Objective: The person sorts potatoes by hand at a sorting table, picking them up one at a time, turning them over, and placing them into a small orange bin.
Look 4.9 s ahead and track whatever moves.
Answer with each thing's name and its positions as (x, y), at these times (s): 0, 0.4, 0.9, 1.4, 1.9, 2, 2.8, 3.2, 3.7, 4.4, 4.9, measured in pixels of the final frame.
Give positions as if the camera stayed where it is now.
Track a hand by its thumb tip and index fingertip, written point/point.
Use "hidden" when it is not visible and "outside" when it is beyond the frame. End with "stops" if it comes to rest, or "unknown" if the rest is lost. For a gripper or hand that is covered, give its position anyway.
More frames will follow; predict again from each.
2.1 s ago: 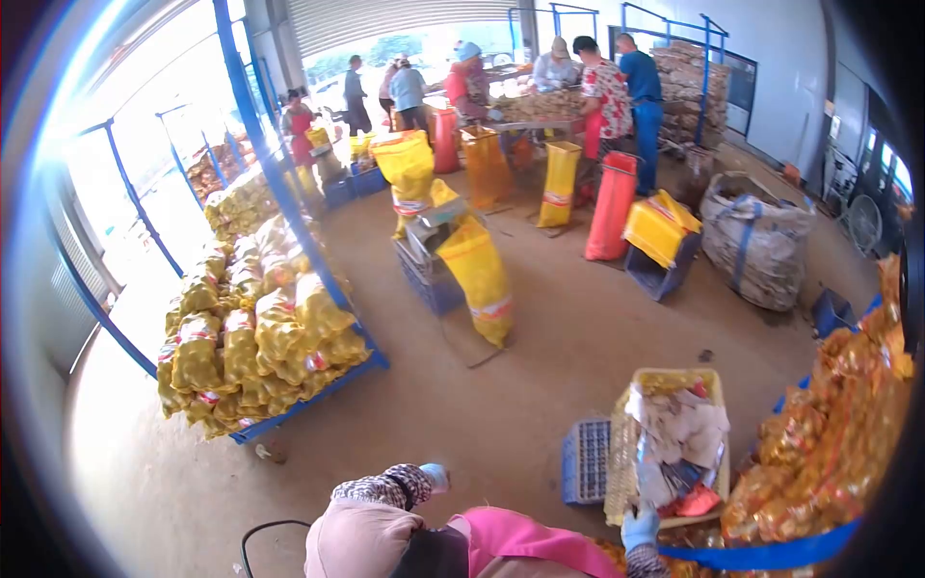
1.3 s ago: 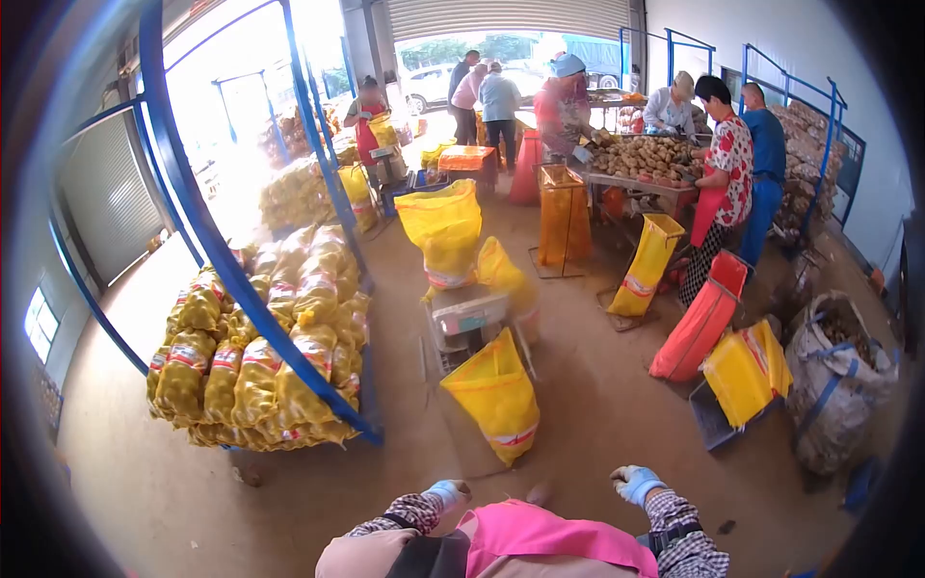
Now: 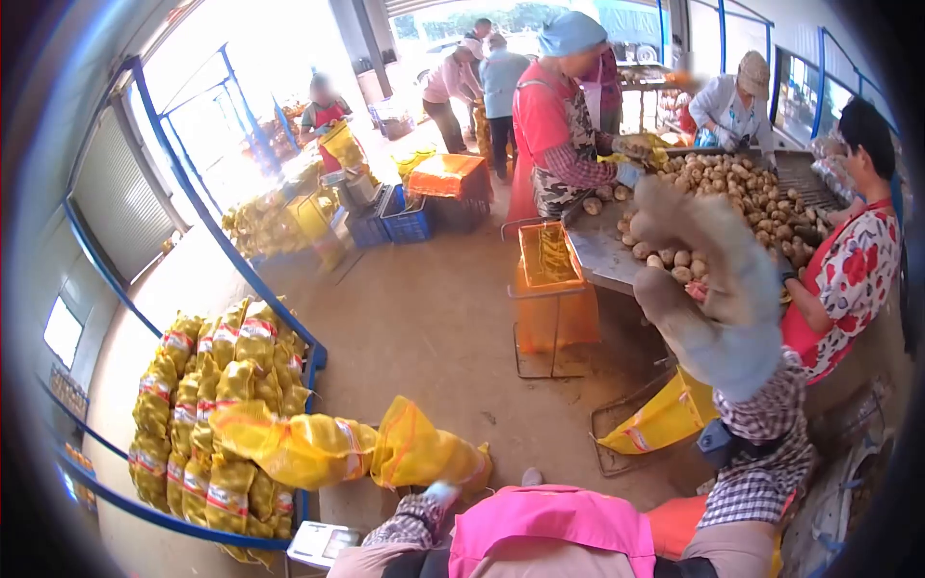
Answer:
large oval potato: hidden hidden hidden (669, 205) (669, 205) (669, 205) (641, 207) (625, 202) (618, 218) (627, 237) (722, 365)
left hand: (458, 495)/(461, 494) (481, 397)/(479, 403) (514, 351)/(512, 360) (511, 321)/(503, 324) (508, 275)/(507, 280) (530, 260)/(529, 264) (632, 194)/(644, 213) (615, 193)/(626, 203) (612, 229)/(620, 209) (620, 249)/(630, 233) (606, 256)/(610, 248)
right hand: (646, 277)/(647, 203) (624, 155)/(618, 111) (639, 118)/(637, 99) (620, 109)/(624, 98) (673, 168)/(675, 171) (675, 203)/(678, 203) (633, 213)/(644, 204) (651, 226)/(657, 227) (612, 220)/(629, 214) (645, 237)/(646, 238) (714, 346)/(726, 354)

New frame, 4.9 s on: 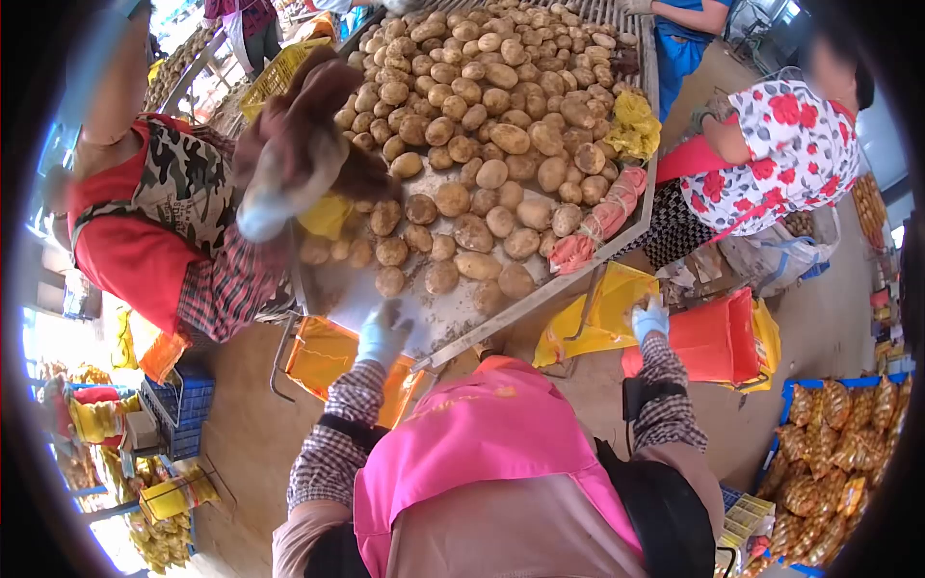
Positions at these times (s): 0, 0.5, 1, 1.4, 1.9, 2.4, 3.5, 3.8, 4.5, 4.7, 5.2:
pale oval potato: hidden hidden hidden hidden (499, 207) (647, 287) hidden hidden hidden hidden hidden
smooth oblong potato: hidden hidden hidden hidden (483, 253) (633, 309) hidden hidden hidden hidden hidden
large round potato: hidden hidden hidden hidden hidden hidden (427, 218) (444, 253) (460, 298) (559, 278) hidden
left hand: (413, 326)/(402, 303) (400, 294)/(386, 263) (402, 292)/(378, 264) (399, 288)/(380, 261) (474, 278)/(462, 248) (431, 311)/(423, 281) (447, 244)/(409, 199) (460, 277)/(425, 226) (472, 320)/(438, 274) (455, 329)/(440, 284) (428, 304)/(412, 254)
right hand: (627, 295)/(640, 286) (456, 296)/(443, 276) (404, 178)/(387, 158) (403, 185)/(404, 170) (519, 215)/(482, 211) (637, 292)/(632, 283) (437, 211)/(422, 195) (455, 243)/(453, 228) (445, 318)/(460, 264) (576, 272)/(561, 265) (524, 226)/(535, 192)

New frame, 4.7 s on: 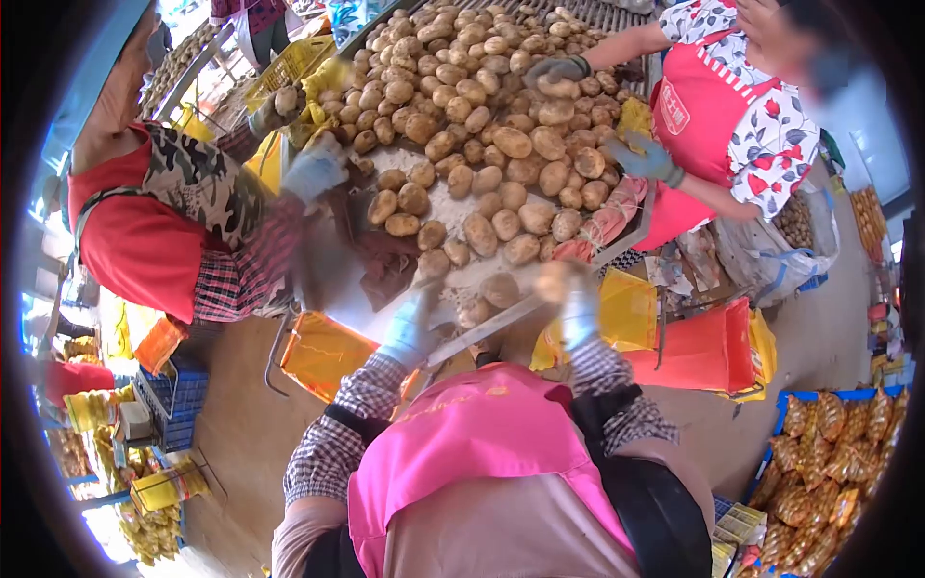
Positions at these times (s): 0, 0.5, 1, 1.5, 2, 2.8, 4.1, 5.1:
oblong brown potato: hidden (413, 200) (393, 228) (389, 231) (421, 275) (443, 291) (347, 366) hidden
left hand: (451, 328)/(437, 283) (425, 303)/(411, 253) (404, 305)/(367, 268) (394, 304)/(369, 283) (394, 286)/(406, 259) (417, 296)/(436, 276) (354, 364)/(340, 349) (388, 291)/(366, 276)
right hand: (573, 275)/(559, 268) (523, 228)/(535, 195) (395, 221)/(392, 206) (404, 245)/(394, 212) (411, 295)/(417, 257) (464, 281)/(449, 264) (490, 298)/(484, 270) (454, 204)/(457, 175)

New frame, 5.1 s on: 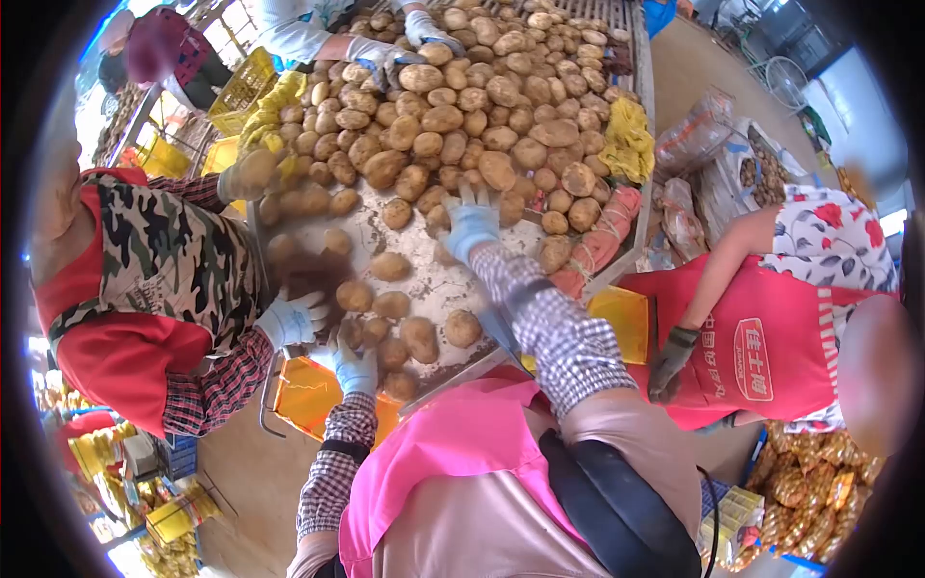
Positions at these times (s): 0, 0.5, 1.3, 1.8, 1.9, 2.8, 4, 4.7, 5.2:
round muddy potato: hidden hidden hidden hidden hidden hidden (393, 264) (393, 264) (381, 287)
left hand: (370, 336)/(346, 321) (375, 342)/(350, 328) (361, 352)/(337, 345) (324, 352)/(318, 349) (330, 350)/(321, 348) (431, 390)/(419, 357) (387, 337)/(354, 297) (342, 366)/(323, 348) (344, 373)/(322, 356)
right hand: (432, 240)/(433, 206) (495, 245)/(513, 217) (470, 361)/(453, 325) (389, 221)/(379, 208) (384, 221)/(379, 203) (523, 318)/(508, 313) (444, 291)/(425, 259) (355, 256)/(339, 237) (370, 292)/(376, 272)

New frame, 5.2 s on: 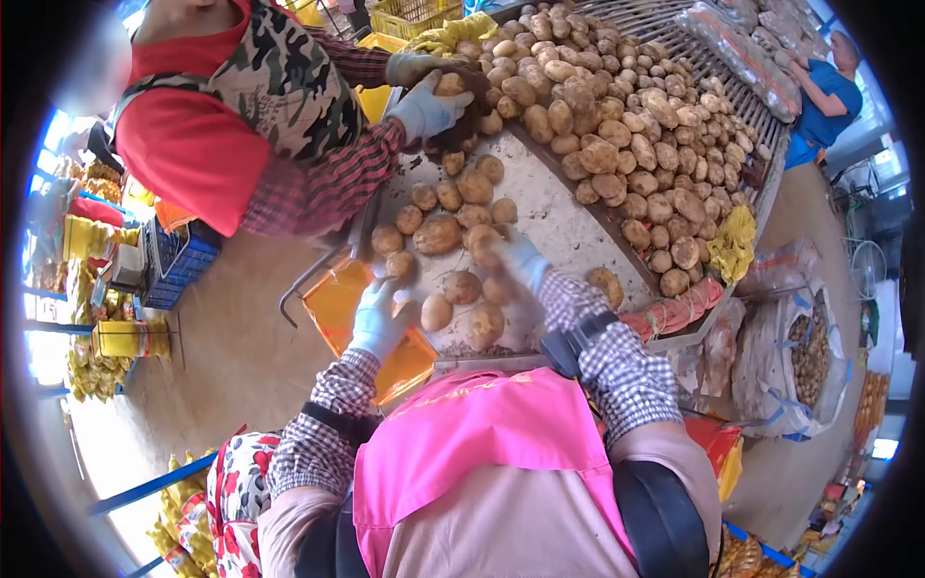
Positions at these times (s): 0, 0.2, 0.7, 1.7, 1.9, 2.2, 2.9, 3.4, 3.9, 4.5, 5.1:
round muddy potato: (486, 249) (480, 267) (488, 315) hidden hidden hidden hidden hidden hidden hidden hidden
large tan potato: hidden hidden hidden hidden hidden hidden hidden (512, 229) (539, 276) (510, 309) (498, 299)
left hand: (412, 305)/(399, 279) (453, 314)/(432, 270) (460, 355)/(452, 309) (443, 219)/(424, 192) (452, 235)/(431, 200) (449, 232)/(435, 199) (476, 302)/(454, 264) (469, 302)/(451, 267) (483, 306)/(476, 260) (508, 350)/(514, 279) (506, 338)/(496, 266)
right hand: (479, 247)/(488, 233) (498, 244)/(471, 253) (488, 316)/(495, 291) (490, 205)/(487, 186) (571, 78)/(587, 65) (549, 166)/(554, 148) (515, 129)/(512, 117) (535, 224)/(537, 192) (565, 288)/(549, 247) (556, 274)/(551, 273) (504, 296)/(509, 258)

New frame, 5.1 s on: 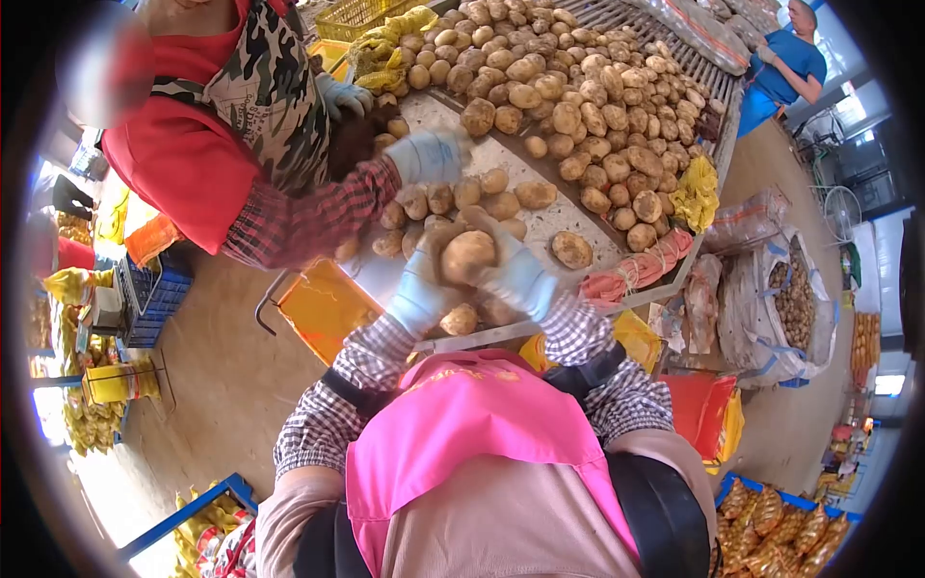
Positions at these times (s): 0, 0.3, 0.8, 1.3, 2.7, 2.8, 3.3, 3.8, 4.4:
large tan potato: (468, 257) (478, 258) (481, 281) (601, 319) hidden hidden hidden hidden hidden
small round potato: hidden hidden hidden hidden (415, 261) (412, 269) (362, 300) hidden hidden
left hand: (481, 292)/(461, 224) (488, 297)/(469, 234) (484, 303)/(476, 253) (454, 305)/(452, 264) (354, 279)/(357, 283) (349, 287)/(359, 291) (328, 321)/(335, 326) (367, 254)/(364, 223) (402, 238)/(383, 211)
right hand: (472, 249)/(473, 217) (511, 243)/(485, 229) (483, 316)/(499, 259) (578, 340)/(609, 309) (423, 233)/(421, 204) (429, 268)/(417, 240) (399, 327)/(375, 313) (436, 295)/(429, 268) (508, 223)/(514, 187)

